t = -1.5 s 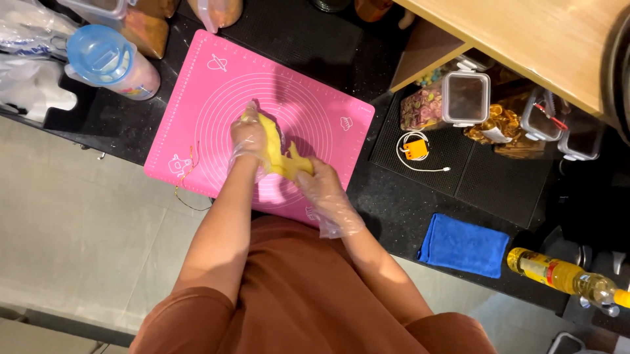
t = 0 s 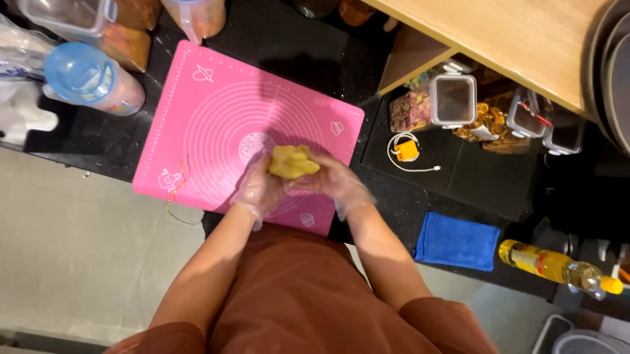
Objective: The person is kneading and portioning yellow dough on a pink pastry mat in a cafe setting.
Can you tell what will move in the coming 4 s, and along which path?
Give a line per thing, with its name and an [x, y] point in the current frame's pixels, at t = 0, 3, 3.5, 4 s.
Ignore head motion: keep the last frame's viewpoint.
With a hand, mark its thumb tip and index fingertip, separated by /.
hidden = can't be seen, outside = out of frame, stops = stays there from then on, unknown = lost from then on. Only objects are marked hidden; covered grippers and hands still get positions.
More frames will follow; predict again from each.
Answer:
yellow dough: [292, 162] hidden hidden [317, 181]

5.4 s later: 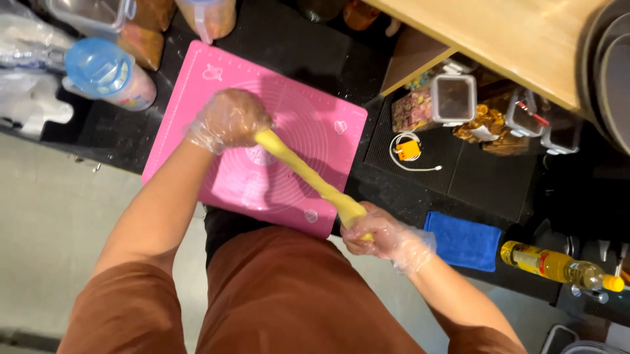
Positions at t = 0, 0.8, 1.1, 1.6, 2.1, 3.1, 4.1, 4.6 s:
yellow dough: [310, 177] [318, 169] [314, 168] [311, 167] [298, 194] [290, 161] [316, 189] [321, 191]
left hand: [265, 126]/[255, 123] [249, 139]/[241, 136] [316, 186]/[311, 161] [284, 167]/[316, 158] [298, 169]/[318, 185] [306, 167]/[308, 174] [298, 175]/[293, 175] [302, 187]/[305, 173]
right hand: [354, 234]/[355, 234] [389, 222]/[384, 219] [312, 190]/[320, 178] [290, 195]/[297, 161] [308, 176]/[295, 163] [336, 181]/[347, 150] [320, 216]/[314, 204] [324, 212]/[321, 202]

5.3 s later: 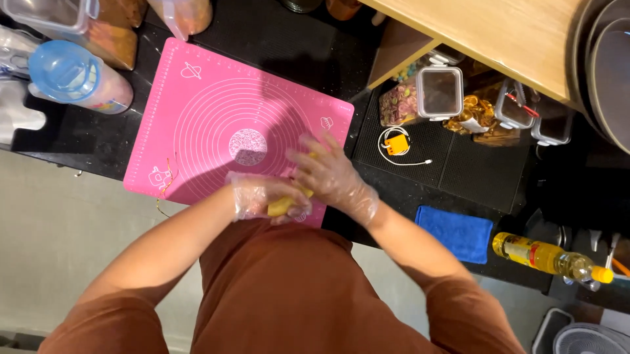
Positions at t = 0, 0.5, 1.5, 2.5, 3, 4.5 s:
yellow dough: [287, 202] [301, 185] [304, 188] [280, 183] [220, 136] [285, 186]
small yellow dough piece: hidden hidden hidden hidden [353, 173] [306, 135]
left hand: [307, 199]/[305, 208] [284, 166]/[278, 159] [266, 150]/[246, 152] [253, 134]/[231, 148] [211, 138]/[200, 130] [245, 145]/[228, 157]
right hand: [301, 178]/[295, 167] [292, 195]/[299, 196] [339, 226]/[345, 225] [320, 220]/[322, 225] [341, 195]/[347, 161] [318, 214]/[320, 217]

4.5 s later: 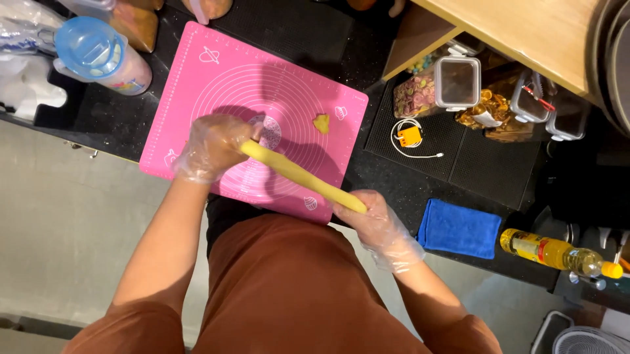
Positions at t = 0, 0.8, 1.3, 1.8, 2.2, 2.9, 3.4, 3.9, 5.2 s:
yellow dough: [301, 176] [302, 163] [297, 174] [307, 180] [289, 176] [286, 138] [309, 129] [297, 146] [294, 140]
small yellow dough piece: [322, 123] [322, 123] [322, 123] [322, 123] [322, 123] [320, 140] hidden hidden hidden
left hand: [262, 130]/[244, 142] [299, 185]/[300, 141] [292, 174]/[289, 175] [288, 128]/[284, 134] [260, 165]/[262, 155] [285, 162]/[280, 143] [313, 148]/[304, 146] [293, 155]/[283, 138] [288, 170]/[285, 162]
right hand: [333, 208]/[334, 211] [310, 164]/[304, 148] [297, 183]/[303, 183] [322, 193]/[324, 206] [303, 200]/[297, 187] [325, 144]/[325, 129] [305, 136]/[309, 131] [286, 151]/[289, 118] [299, 114]/[307, 110]

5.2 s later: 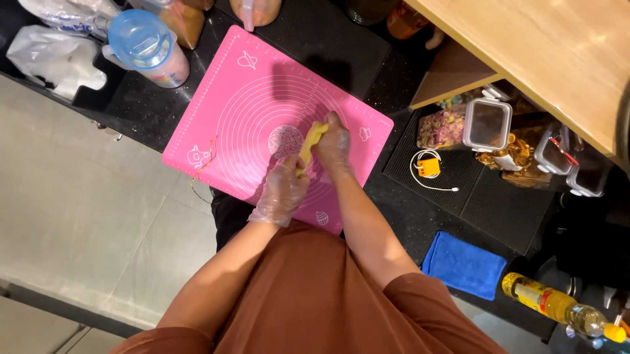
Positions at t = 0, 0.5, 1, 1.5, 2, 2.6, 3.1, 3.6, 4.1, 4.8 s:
yellow dough: [310, 146] [315, 150] [301, 165] [243, 189] [308, 166] [312, 158] [319, 160] [314, 158] [316, 164] [328, 154]
left hand: [302, 174]/[301, 165] [290, 178]/[288, 171] [260, 185]/[265, 175] [228, 182]/[217, 163] [298, 152]/[305, 136] [322, 172]/[310, 150] [317, 158]/[313, 140] [305, 148]/[307, 131] [285, 132]/[287, 127] [298, 132]/[327, 127]
right hand: [316, 122]/[324, 120] [339, 120]/[336, 121] [350, 124]/[346, 125] [298, 163]/[304, 154] [320, 168]/[314, 145] [303, 170]/[303, 153] [316, 174]/[313, 160] [318, 179]/[320, 177] [338, 196]/[343, 193] [333, 172]/[333, 149]

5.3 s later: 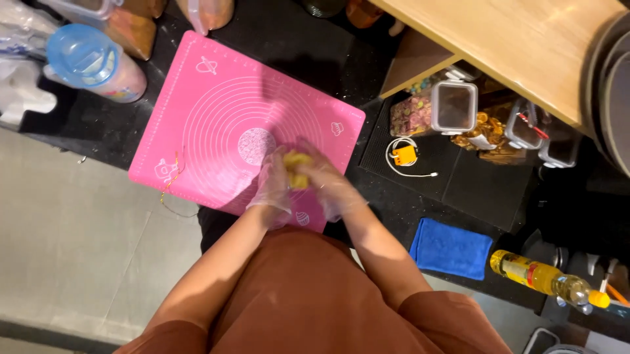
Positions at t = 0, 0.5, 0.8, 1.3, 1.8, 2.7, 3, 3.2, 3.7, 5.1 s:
yellow dough: [296, 169] [271, 163] [268, 158] [349, 185] [320, 141] stops
yellow dough piece: hidden hidden hidden [221, 153] [294, 162] [278, 157] stops
small yellow dough piece: hidden hidden hidden hidden hidden [328, 176] [320, 174] [312, 170] [239, 136] [314, 188]
left hand: [285, 152]/[291, 154] [263, 140]/[267, 146] [248, 124]/[258, 134] [192, 123]/[214, 138] [280, 154]/[289, 149] [287, 164]/[279, 146] [322, 182]/[323, 165] [317, 175]/[321, 165] [241, 144]/[243, 140] [322, 186]/[316, 196]
right hand: [288, 169]/[288, 149] [269, 171]/[268, 160] [270, 180]/[265, 163] [345, 194]/[350, 174] [311, 170]/[312, 153] [326, 192]/[328, 166] [323, 186]/[324, 174] [318, 186]/[322, 182] [353, 196]/[354, 186] [322, 199]/[321, 199]

